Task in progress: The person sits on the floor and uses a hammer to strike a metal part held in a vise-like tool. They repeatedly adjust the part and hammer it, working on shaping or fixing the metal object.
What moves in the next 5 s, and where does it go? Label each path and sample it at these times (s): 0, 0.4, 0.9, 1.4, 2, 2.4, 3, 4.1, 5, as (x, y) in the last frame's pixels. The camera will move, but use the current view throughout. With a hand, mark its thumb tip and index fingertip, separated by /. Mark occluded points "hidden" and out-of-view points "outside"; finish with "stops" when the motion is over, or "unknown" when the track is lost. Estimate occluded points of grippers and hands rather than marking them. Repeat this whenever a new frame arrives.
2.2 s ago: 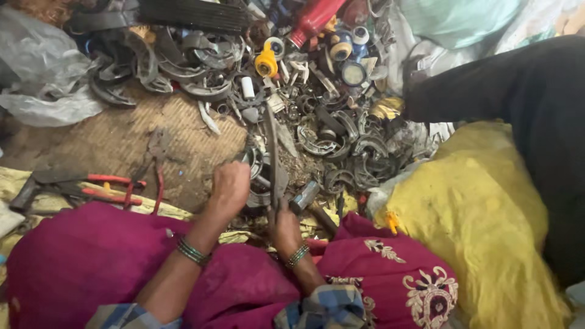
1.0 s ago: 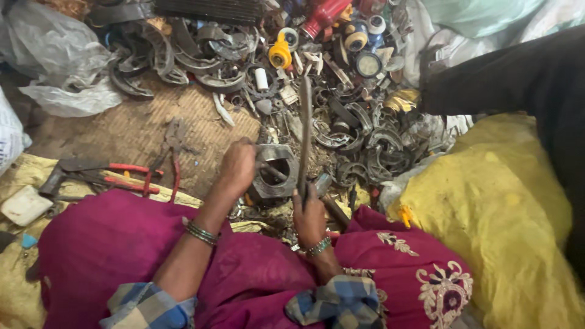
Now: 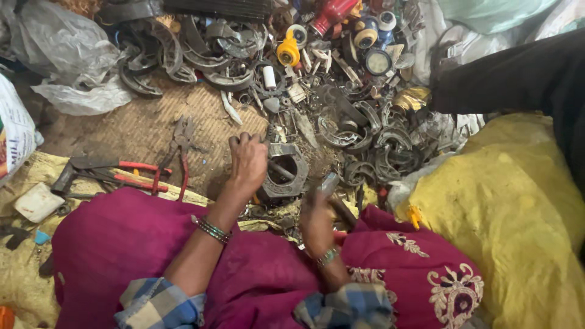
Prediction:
long curved machete blade: (327, 151) (473, 173) (482, 167) (420, 139) (476, 152) (354, 153) (371, 144) (372, 139) (325, 170)
small metal part with dark handle: (277, 149) (284, 151) (289, 155) (290, 153) (296, 155) (297, 158) (285, 159) stops
left hand: (262, 149)/(263, 149) (271, 154)/(272, 156) (275, 160)/(277, 160) (276, 156)/(277, 155) (281, 160)/(283, 157) (285, 166)/(286, 160) (273, 162)/(276, 155) (277, 170)/(277, 169) (277, 166)/(278, 162)
right hand: (313, 200)/(323, 194) (355, 203)/(360, 198) (377, 209)/(377, 199) (366, 201)/(365, 193) (376, 200)/(382, 193) (338, 200)/(346, 196) (341, 205)/(349, 195) (341, 206)/(349, 196) (318, 206)/(326, 203)

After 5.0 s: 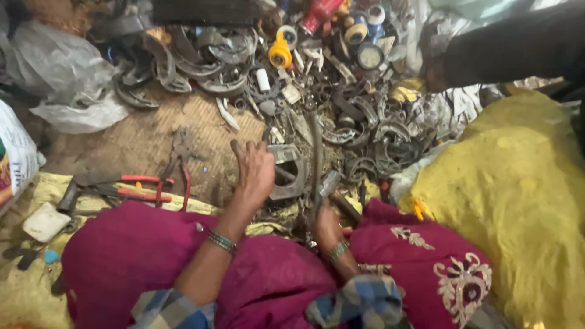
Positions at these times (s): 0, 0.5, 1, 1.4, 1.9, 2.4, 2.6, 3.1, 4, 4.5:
long curved machete blade: (316, 163) (309, 157) (304, 157) (380, 138) (390, 127) (395, 119) (309, 144) (313, 149) (400, 144) (464, 178)
right hand: (312, 199)/(320, 195) (308, 194)/(317, 187) (305, 192)/(313, 187) (331, 189)/(337, 175) (331, 181)/(336, 179) (328, 175)/(336, 167) (304, 184)/(313, 175) (311, 184)/(320, 178) (324, 188)/(331, 179) (342, 192)/(341, 188)

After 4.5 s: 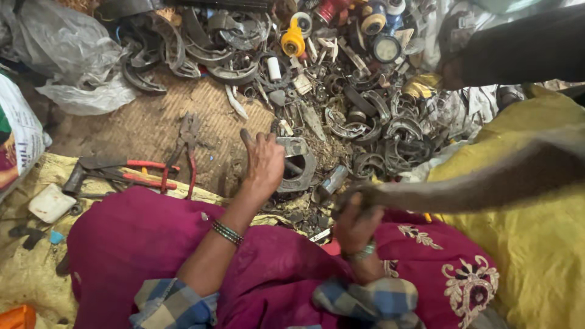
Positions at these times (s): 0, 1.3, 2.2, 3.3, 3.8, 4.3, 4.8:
long curved machete blade: (475, 187) (312, 143) (302, 146) (317, 150) (394, 140) (466, 138) (469, 145)
small metal part with dark handle: (285, 146) (287, 147) (277, 141) (277, 154) (275, 150) (273, 148) (271, 147)
left hand: (280, 157)/(276, 157) (272, 155)/(272, 153) (275, 154)/(267, 136) (282, 153)/(281, 146) (282, 157)/(273, 140) (278, 157)/(266, 138) (275, 157)/(262, 138)
right hand: (347, 195)/(347, 190) (314, 188)/(320, 182) (295, 181)/(299, 178) (309, 208)/(325, 184) (329, 189)/(344, 178) (346, 182)/(351, 176) (359, 180)/(373, 173)

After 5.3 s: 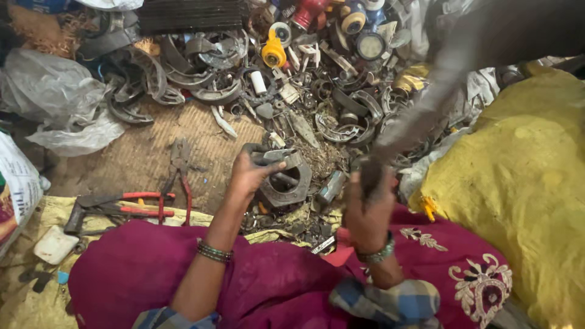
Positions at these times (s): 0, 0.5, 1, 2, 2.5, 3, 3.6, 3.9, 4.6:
long curved machete blade: (430, 105) (374, 101) (341, 146) (326, 150) (319, 169) (315, 165) stops
small metal part with dark handle: (275, 157) (272, 156) (268, 155) (262, 153) (261, 154) (264, 146) (262, 143) (266, 136) (279, 132)
left hand: (282, 167)/(265, 151) (279, 164)/(263, 149) (272, 160)/(254, 148) (270, 155)/(250, 147) (267, 152)/(248, 146) (259, 146)/(255, 148) (264, 152)/(257, 144) (262, 145)/(259, 137) (270, 137)/(272, 124)
right hand: (355, 182)/(365, 169) (337, 181)/(344, 173) (331, 221)/(339, 210) (317, 222)/(326, 208) (315, 214)/(325, 206) (310, 212)/(312, 203) (301, 214)/(302, 208) (301, 214)/(304, 210) (301, 213)/(304, 216)

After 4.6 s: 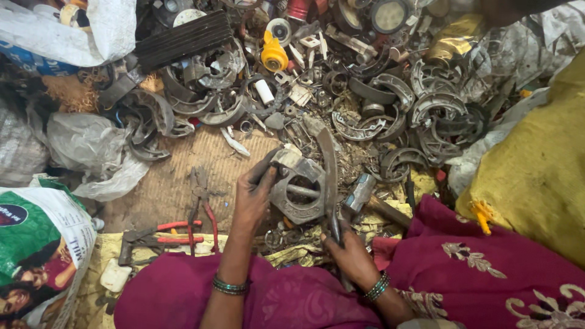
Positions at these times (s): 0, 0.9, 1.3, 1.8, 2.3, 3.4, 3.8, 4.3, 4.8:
long curved machete blade: (330, 181) (331, 184) (333, 175) (355, 172) (350, 172) (353, 155) (342, 177) (337, 178) (343, 179)
small metal part with dark handle: (285, 160) (292, 176) (292, 190) (291, 192) (291, 190) (294, 190) (295, 186) stops
left hand: (275, 168)/(277, 152) (284, 191)/(280, 173) (285, 204)/(281, 190) (280, 201)/(284, 194) (280, 200)/(279, 197) (278, 194)/(282, 195) stops
right hand: (324, 237)/(329, 239) (328, 237)/(334, 233) (337, 253)/(346, 227) (353, 251)/(365, 235) (350, 245)/(368, 221) (354, 239)/(362, 225) (351, 233)/(358, 218) (347, 234)/(358, 216) (352, 231)/(363, 211)

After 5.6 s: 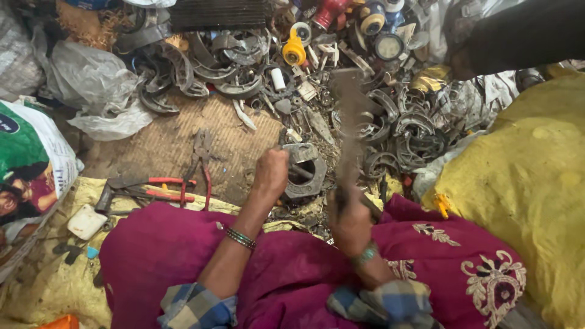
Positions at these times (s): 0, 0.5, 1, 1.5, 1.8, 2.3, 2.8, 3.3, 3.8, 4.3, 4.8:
long curved machete blade: (350, 142) (340, 136) (343, 136) (323, 149) (380, 119) (352, 127) (320, 148) (317, 148) (329, 146) (331, 154) (351, 141)
right hand: (331, 197)/(340, 187) (331, 193)/(338, 184) (332, 188)/(345, 178) (326, 185)/(335, 184) (338, 180)/(345, 177) (329, 182)/(338, 178) (323, 184)/(333, 174) (318, 193)/(326, 180) (323, 191)/(334, 186) (325, 207)/(341, 191) (336, 201)/(350, 186)

